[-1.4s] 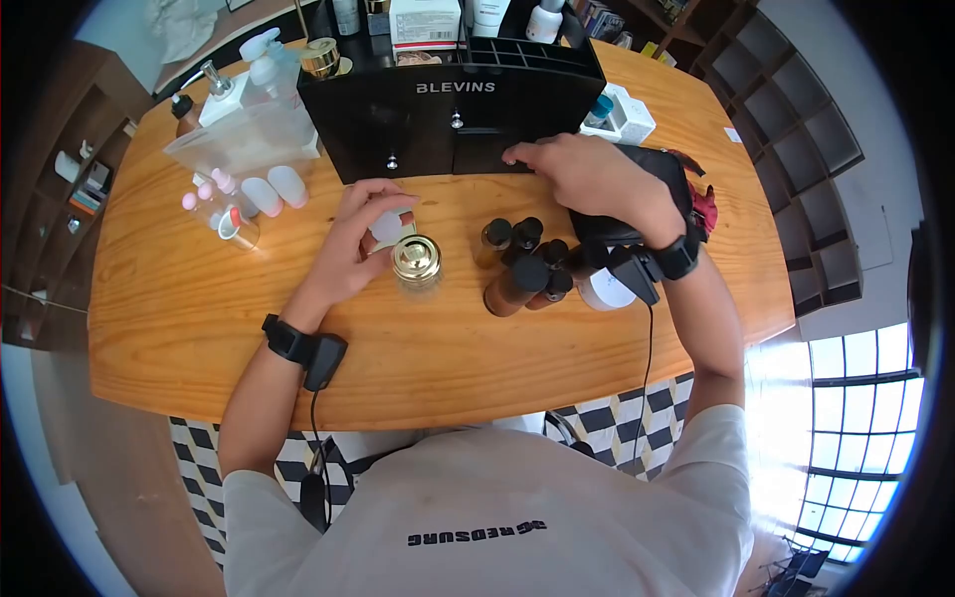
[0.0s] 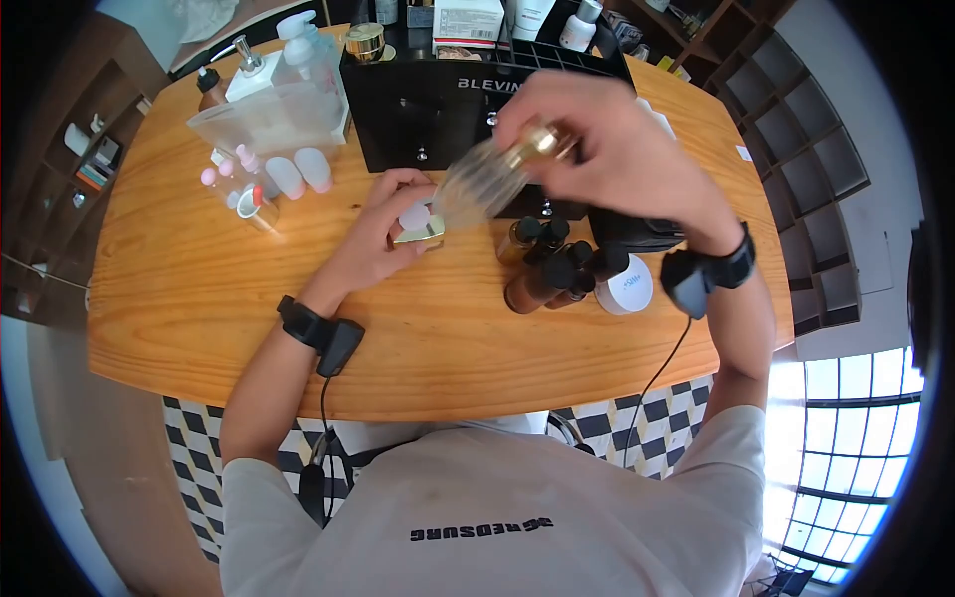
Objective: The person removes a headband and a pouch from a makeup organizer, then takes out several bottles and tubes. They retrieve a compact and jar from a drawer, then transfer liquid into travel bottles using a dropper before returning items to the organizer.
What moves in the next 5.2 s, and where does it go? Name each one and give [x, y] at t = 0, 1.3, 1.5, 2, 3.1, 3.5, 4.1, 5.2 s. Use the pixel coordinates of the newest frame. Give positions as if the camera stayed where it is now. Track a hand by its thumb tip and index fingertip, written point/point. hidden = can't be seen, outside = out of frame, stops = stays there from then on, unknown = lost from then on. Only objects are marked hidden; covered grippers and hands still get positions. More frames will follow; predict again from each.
ribbed glass bottle with gold cap: [495, 175] [505, 154] [505, 154] [505, 154] [505, 154] [505, 154] [505, 154] hidden
small black drawer: [537, 200] [537, 200] [537, 200] [537, 200] [537, 200] [537, 200] [539, 191] [536, 155]
round white jar: [625, 285] [625, 285] [625, 285] [621, 291] [552, 174] [543, 172] [543, 171] hidden
right hand: [547, 166]/[509, 142] [523, 186]/[503, 171] [543, 162]/[525, 158] [632, 305]/[630, 271] [556, 179]/[553, 158] [539, 186]/[555, 165] [553, 180]/[576, 178] [569, 176]/[565, 162]

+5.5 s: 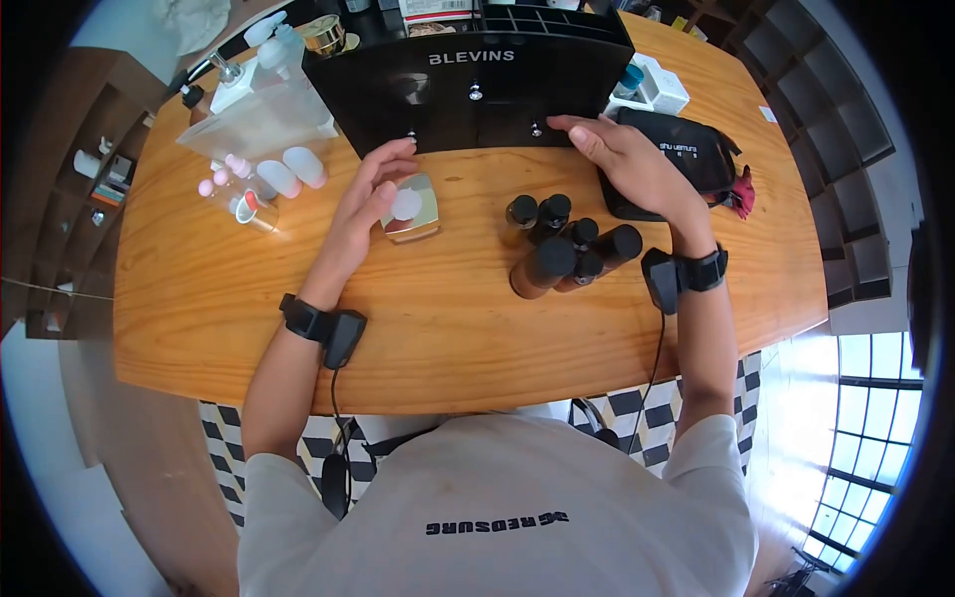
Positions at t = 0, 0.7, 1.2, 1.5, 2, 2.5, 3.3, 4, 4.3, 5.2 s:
small black drawer: [413, 134] [414, 141] [408, 151] [410, 157] [415, 168] [415, 168] [410, 188] [411, 155] [410, 142] [399, 152]
square jar with gold lid: [409, 209] [409, 209] [410, 235] [412, 236] [422, 295] [419, 150] [443, 198] [432, 125] stops
black mesh pouch: [671, 161] [671, 161] [671, 161] [671, 161] [671, 161] [671, 161] [671, 161] [671, 161] [657, 159] [718, 152]
left hand: [398, 187]/[410, 144] [392, 185]/[412, 153] [424, 241]/[412, 182] [434, 268]/[415, 199] [412, 314]/[448, 259] [432, 161]/[427, 119] [453, 212]/[453, 175] [452, 228]/[456, 202] [450, 203]/[465, 165] [470, 192]/[493, 163]
right hand: [574, 133]/[559, 125] [699, 128]/[674, 142] [674, 133]/[661, 148] unknown

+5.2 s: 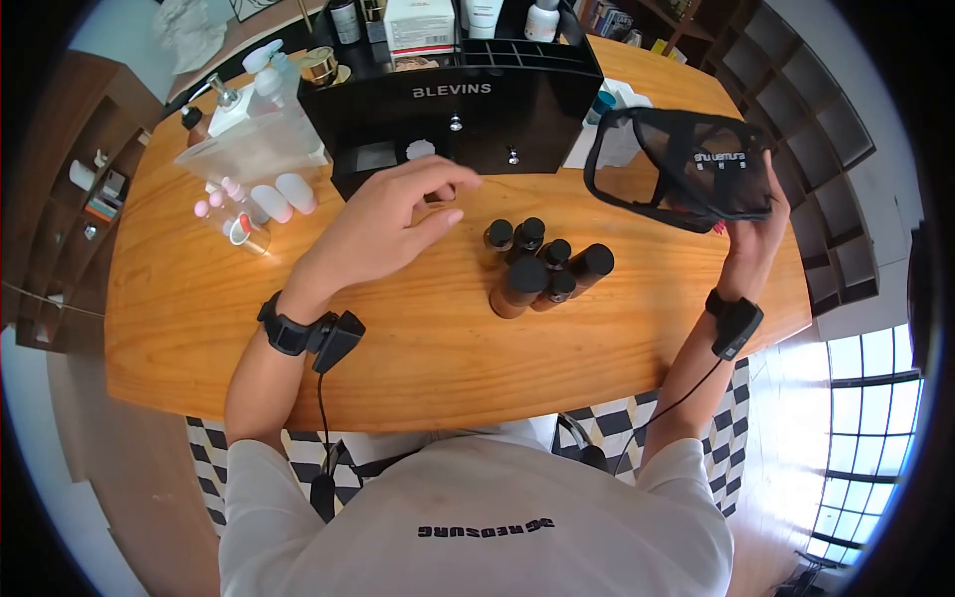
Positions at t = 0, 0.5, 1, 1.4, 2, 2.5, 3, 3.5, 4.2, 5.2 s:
black mesh pouch: [683, 169] [610, 105] [375, 177] [379, 254] [396, 262] stops
bunch of amber bottles with black caps: [516, 263] [516, 263] [516, 263] [510, 277] [506, 265] [500, 259] [499, 241] [496, 244] [448, 280] [422, 290]
left hand: [449, 217]/[471, 190] [461, 221]/[408, 66] [244, 172]/[247, 142] [291, 206]/[318, 222] [298, 230]/[331, 227] [299, 229]/[336, 233] [300, 228]/[337, 236] [298, 226]/[335, 229] [313, 231]/[353, 238] [307, 225]/[349, 231]
right hand: [765, 154]/[747, 141] [791, 44]/[768, 38] [552, 77]/[511, 97] [521, 325]/[478, 241] [513, 279]/[495, 254] [507, 275]/[489, 247] [521, 259]/[503, 222] [516, 267]/[500, 226] [475, 320]/[457, 267] [444, 322]/[425, 309]

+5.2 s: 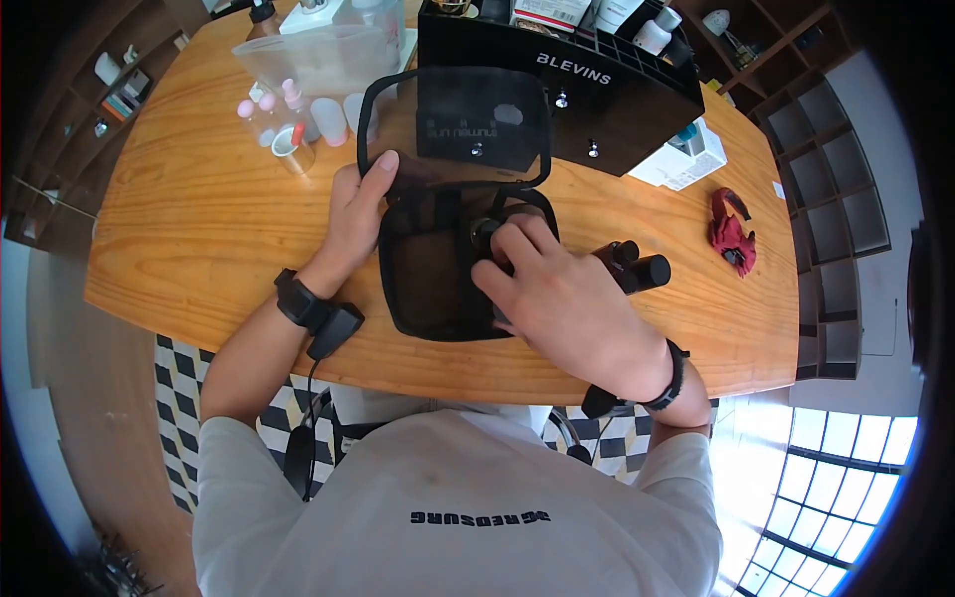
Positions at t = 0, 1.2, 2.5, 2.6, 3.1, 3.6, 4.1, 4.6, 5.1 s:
black mesh pouch: [455, 224] [461, 218] [466, 215] [465, 215] [477, 235] [488, 220] [477, 209] [475, 222] [467, 226]
bunch of amber bottles with black caps: [498, 254] [504, 240] [510, 251] [511, 251] [524, 251] [526, 255] [531, 239] [504, 257] [502, 240]
left hand: [389, 151]/[425, 172] [405, 160]/[425, 154] [413, 157]/[423, 135] [414, 157]/[424, 137] [422, 286]/[413, 231] [492, 289]/[519, 257] [503, 302]/[521, 260] [474, 330]/[492, 276] [464, 213]/[475, 170]
right hand: [517, 292]/[501, 274] [532, 318]/[515, 301] [538, 189]/[545, 156] [522, 210]/[528, 172] [555, 197]/[581, 170] [556, 213]/[576, 186] [561, 229]/[582, 198] [528, 266]/[529, 242] [525, 271]/[520, 248]

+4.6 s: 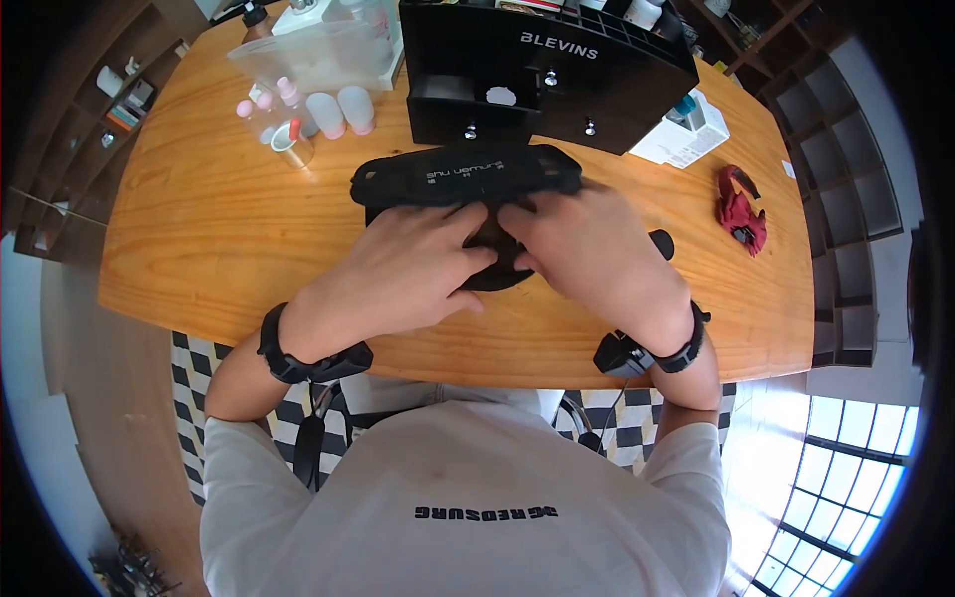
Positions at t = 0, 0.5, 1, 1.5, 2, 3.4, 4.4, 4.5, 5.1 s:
black mesh pouch: [466, 201] [453, 203] [449, 189] [463, 194] [460, 190] [480, 193] [478, 199] [476, 197] [481, 189]
bunch of amber bottles with black caps: [494, 234] [495, 217] [492, 228] [520, 204] stops
bunch of amber bottles with black caps: [657, 246] [657, 246] [657, 246] [657, 246] [602, 247] [442, 207] [445, 218] [444, 228] [435, 247]
left hand: [470, 310]/[486, 255] [449, 191]/[458, 148] [397, 140]/[395, 96] [396, 144]/[369, 100] [391, 136]/[416, 133] [388, 129]/[451, 138] [384, 134]/[442, 134] [385, 132]/[444, 136] [390, 130]/[449, 141]
right hand: [521, 244]/[520, 218] [519, 249]/[513, 226] [475, 193]/[489, 177] [611, 269]/[611, 182] [586, 270]/[606, 230] [419, 229]/[431, 181] [448, 227]/[428, 178] [449, 239]/[426, 195] [427, 280]/[402, 237]

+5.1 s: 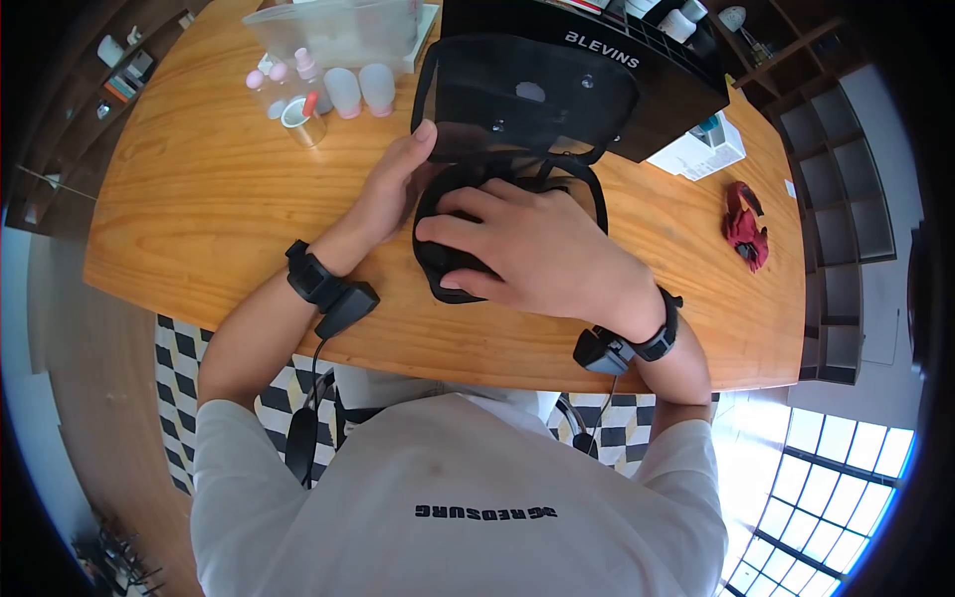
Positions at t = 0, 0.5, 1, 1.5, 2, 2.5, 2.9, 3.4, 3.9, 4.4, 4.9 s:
black mesh pouch: [513, 187] [517, 188] [516, 189] [514, 189] [514, 193] [516, 196] [511, 202] [510, 201] [513, 188] [525, 230] [523, 240]
bunch of amber bottles with black caps: [463, 243] [458, 234] [459, 226] [463, 234] [466, 240] [472, 223] [478, 242] [472, 238] [459, 224] hidden hidden
left hand: [425, 115]/[481, 133] [424, 115]/[481, 139] [427, 117]/[481, 136] [430, 115]/[487, 141] [430, 115]/[485, 142] [448, 137]/[481, 137] [473, 197]/[482, 136] [445, 217]/[480, 144] [442, 175]/[443, 171] [397, 168]/[443, 187] [450, 143]/[498, 184]
right hand: [455, 279]/[431, 231] [466, 258]/[413, 243] [471, 258]/[436, 244] [512, 278]/[488, 263] [515, 312]/[499, 299] [498, 293]/[496, 269] [480, 190]/[477, 150] [488, 198]/[465, 149] [497, 287]/[477, 276] [699, 187]/[683, 176] [607, 183]/[563, 160]

